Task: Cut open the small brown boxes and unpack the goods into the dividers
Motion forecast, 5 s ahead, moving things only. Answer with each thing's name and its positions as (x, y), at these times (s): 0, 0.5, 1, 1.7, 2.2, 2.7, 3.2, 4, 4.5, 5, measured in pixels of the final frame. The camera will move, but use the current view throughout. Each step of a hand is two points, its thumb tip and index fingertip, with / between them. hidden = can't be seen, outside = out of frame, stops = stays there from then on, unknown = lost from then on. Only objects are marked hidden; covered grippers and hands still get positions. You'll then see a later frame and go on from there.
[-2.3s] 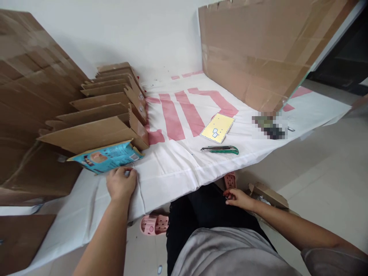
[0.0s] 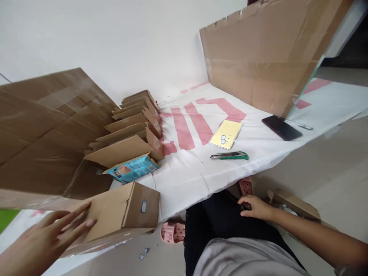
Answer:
small brown cardboard box: hidden (175, 189) (179, 190) (180, 190) (182, 198) (182, 194) (180, 190) (180, 190) (181, 196) (180, 196)
green utility knife: (230, 156) (230, 156) (230, 156) (191, 150) (141, 190) (169, 180) (200, 164) (223, 166) hidden hidden
right hand: (241, 213)/(238, 205) (240, 213)/(240, 209) (233, 175)/(230, 172) (199, 152)/(190, 145) (142, 187)/(145, 186) (170, 174)/(172, 175) (209, 156)/(201, 160) (219, 158)/(213, 155) (161, 195)/(156, 189) (158, 192)/(145, 197)

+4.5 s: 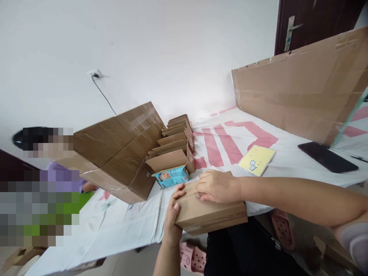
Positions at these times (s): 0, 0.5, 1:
right hand: (200, 200)/(196, 195) (199, 197)/(188, 199) (198, 193)/(193, 197)

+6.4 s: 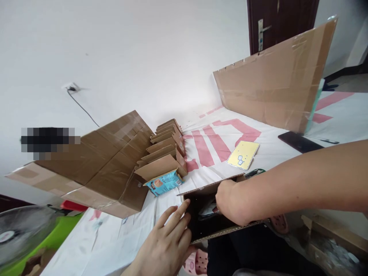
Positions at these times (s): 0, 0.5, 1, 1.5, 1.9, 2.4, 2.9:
small brown cardboard box: (212, 211) (205, 193) (205, 169) (205, 169) (205, 169) (205, 169) (199, 168)
bunch of white plastic packets: (210, 209) (200, 196) (186, 168) (174, 128) (175, 129) (188, 118) (224, 171)
left hand: (197, 243)/(189, 240) (187, 223)/(182, 218) (163, 193)/(162, 194) (172, 134)/(164, 129) (175, 133)/(169, 131) (175, 127)/(174, 126) (190, 184)/(184, 177)
right hand: (237, 222)/(227, 221) (214, 188)/(214, 186) (196, 152)/(195, 153) (184, 114)/(183, 111) (193, 131)/(197, 120) (199, 121)/(201, 117) (236, 170)/(232, 163)

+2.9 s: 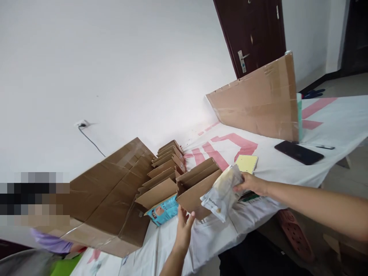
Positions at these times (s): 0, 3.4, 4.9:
small brown cardboard box: (198, 190) (157, 197) (157, 197)
bunch of white plastic packets: (223, 192) (183, 214) (179, 211)
left hand: (190, 210)/(185, 202) (169, 216)/(163, 213) (178, 188)/(179, 186)
right hand: (234, 190)/(230, 182) (195, 229)/(195, 215) (194, 228)/(195, 221)

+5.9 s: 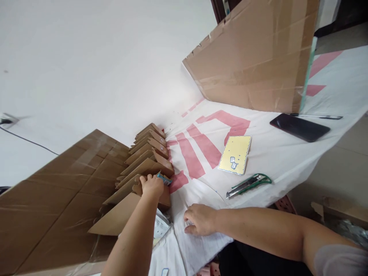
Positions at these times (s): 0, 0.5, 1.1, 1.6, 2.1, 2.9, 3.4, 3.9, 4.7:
small blue-edged label sticker: hidden (169, 180) (186, 207) (189, 208) (209, 170) (234, 149) (234, 154) (233, 161) (233, 158)
left hand: (157, 185)/(161, 184) (170, 178)/(168, 181) (187, 208)/(182, 207) (188, 210)/(182, 208) (189, 208)/(186, 206) (190, 209)/(189, 206) stops
right hand: (184, 234)/(184, 223) (184, 227)/(184, 219) (190, 210)/(188, 206) (193, 209)/(188, 206) (211, 169)/(208, 168) (232, 155)/(234, 152) (240, 156)/(234, 156) (240, 166)/(235, 167) (241, 169)/(233, 162)

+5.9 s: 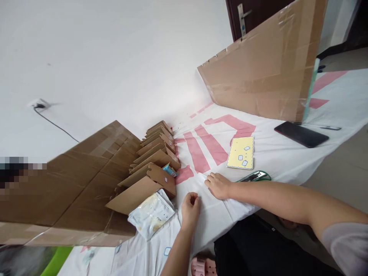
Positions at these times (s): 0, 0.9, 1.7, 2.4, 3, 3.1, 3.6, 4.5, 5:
small blue-edged label sticker: (166, 179) hidden hidden hidden hidden hidden (184, 175) (210, 173) (241, 144)
left hand: (197, 196)/(197, 195) (162, 183)/(165, 181) (164, 178)/(165, 178) (164, 179)/(166, 179) (166, 177)/(167, 178) (166, 177)/(167, 179) (185, 172)/(183, 171) (207, 190)/(206, 191) (209, 191)/(208, 193)
right hand: (209, 189)/(207, 186) (209, 187)/(207, 185) (209, 188)/(207, 185) (209, 187)/(207, 185) (209, 188)/(207, 184) (209, 188)/(207, 184) (208, 188)/(207, 185) (212, 170)/(214, 172) (239, 152)/(241, 149)

